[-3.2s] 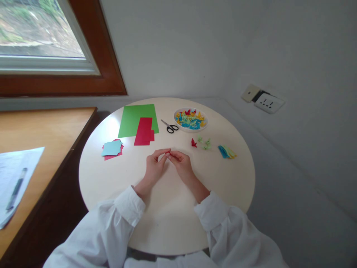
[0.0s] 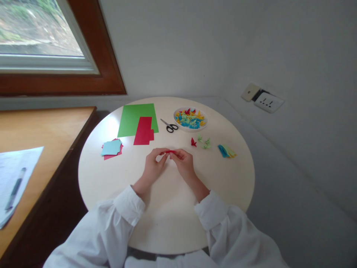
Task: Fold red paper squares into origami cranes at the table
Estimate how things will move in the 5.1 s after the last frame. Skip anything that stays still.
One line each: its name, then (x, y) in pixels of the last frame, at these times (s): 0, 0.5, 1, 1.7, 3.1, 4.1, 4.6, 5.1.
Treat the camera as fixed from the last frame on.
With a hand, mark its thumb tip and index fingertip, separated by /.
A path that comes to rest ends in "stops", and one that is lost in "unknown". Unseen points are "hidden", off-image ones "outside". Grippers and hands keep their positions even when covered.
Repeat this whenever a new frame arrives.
right hand: (170, 154)/(171, 154) (169, 153)/(168, 150) (170, 154)/(167, 150) (168, 155)/(165, 149) (170, 153)/(169, 152) (168, 154)/(168, 152) (169, 153)/(170, 150) (166, 155)/(166, 157)

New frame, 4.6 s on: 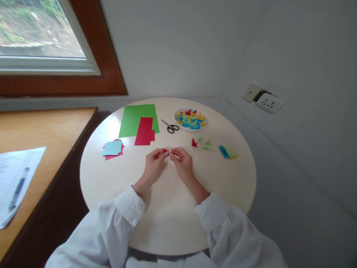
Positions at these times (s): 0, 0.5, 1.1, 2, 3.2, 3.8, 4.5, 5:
right hand: (169, 154)/(171, 151) (167, 156)/(167, 157) (168, 155)/(172, 157) (171, 153)/(170, 153) (170, 154)/(170, 153) (172, 154)/(170, 153) (175, 151)/(174, 153) (176, 152)/(176, 154)

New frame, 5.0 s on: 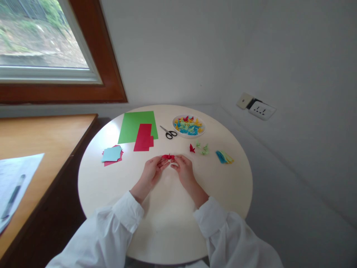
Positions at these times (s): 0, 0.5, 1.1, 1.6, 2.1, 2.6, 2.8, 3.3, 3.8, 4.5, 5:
red origami crane: (168, 157) (167, 157) (166, 156) (166, 157) (167, 158) (167, 159) (167, 159) (172, 165) (172, 166) (172, 167) (171, 171)
left hand: (164, 157)/(167, 156) (164, 156)/(166, 157) (170, 160)/(167, 154) (169, 161)/(167, 156) (170, 162)/(169, 157) (170, 162)/(169, 160) (172, 163)/(169, 160) (175, 172)/(172, 166) (175, 173)/(173, 167) (175, 174)/(173, 169) (174, 167)/(174, 172)
right hand: (174, 157)/(174, 159) (172, 158)/(171, 159) (170, 158)/(170, 159) (172, 156)/(169, 153) (171, 157)/(169, 157) (172, 158)/(169, 157) (172, 158)/(168, 159) (176, 164)/(173, 167) (176, 165)/(173, 168) (177, 165)/(174, 168) (176, 169)/(172, 172)

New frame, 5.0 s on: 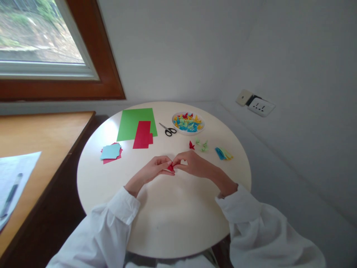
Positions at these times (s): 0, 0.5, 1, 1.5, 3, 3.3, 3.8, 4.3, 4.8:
left hand: (174, 164)/(174, 168) (174, 172)/(176, 171) (174, 166)/(173, 166) (172, 165)/(173, 164) (173, 163)/(175, 163) stops
right hand: (176, 166)/(172, 169) (175, 167)/(173, 170) (176, 163)/(175, 164) (176, 162)/(174, 165) (174, 163)/(174, 163) (175, 162)/(175, 163) (174, 162)/(175, 163) (175, 162)/(175, 161) (175, 162)/(174, 164)

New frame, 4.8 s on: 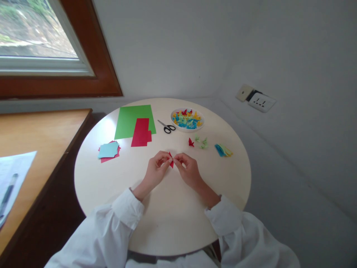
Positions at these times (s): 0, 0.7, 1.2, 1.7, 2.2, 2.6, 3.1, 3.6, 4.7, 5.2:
red origami crane: (171, 161) (170, 160) (172, 160) (172, 161) (172, 162) (173, 162) (172, 162) (172, 160) (199, 151) (198, 149)
right hand: (175, 160)/(173, 162) (172, 161)/(173, 168) (175, 158)/(173, 163) (175, 159)/(174, 159) (174, 160)/(174, 162) (175, 161)/(175, 163) (174, 160)/(175, 162) (172, 163)/(173, 167) (202, 150)/(206, 156) (204, 147)/(205, 154)

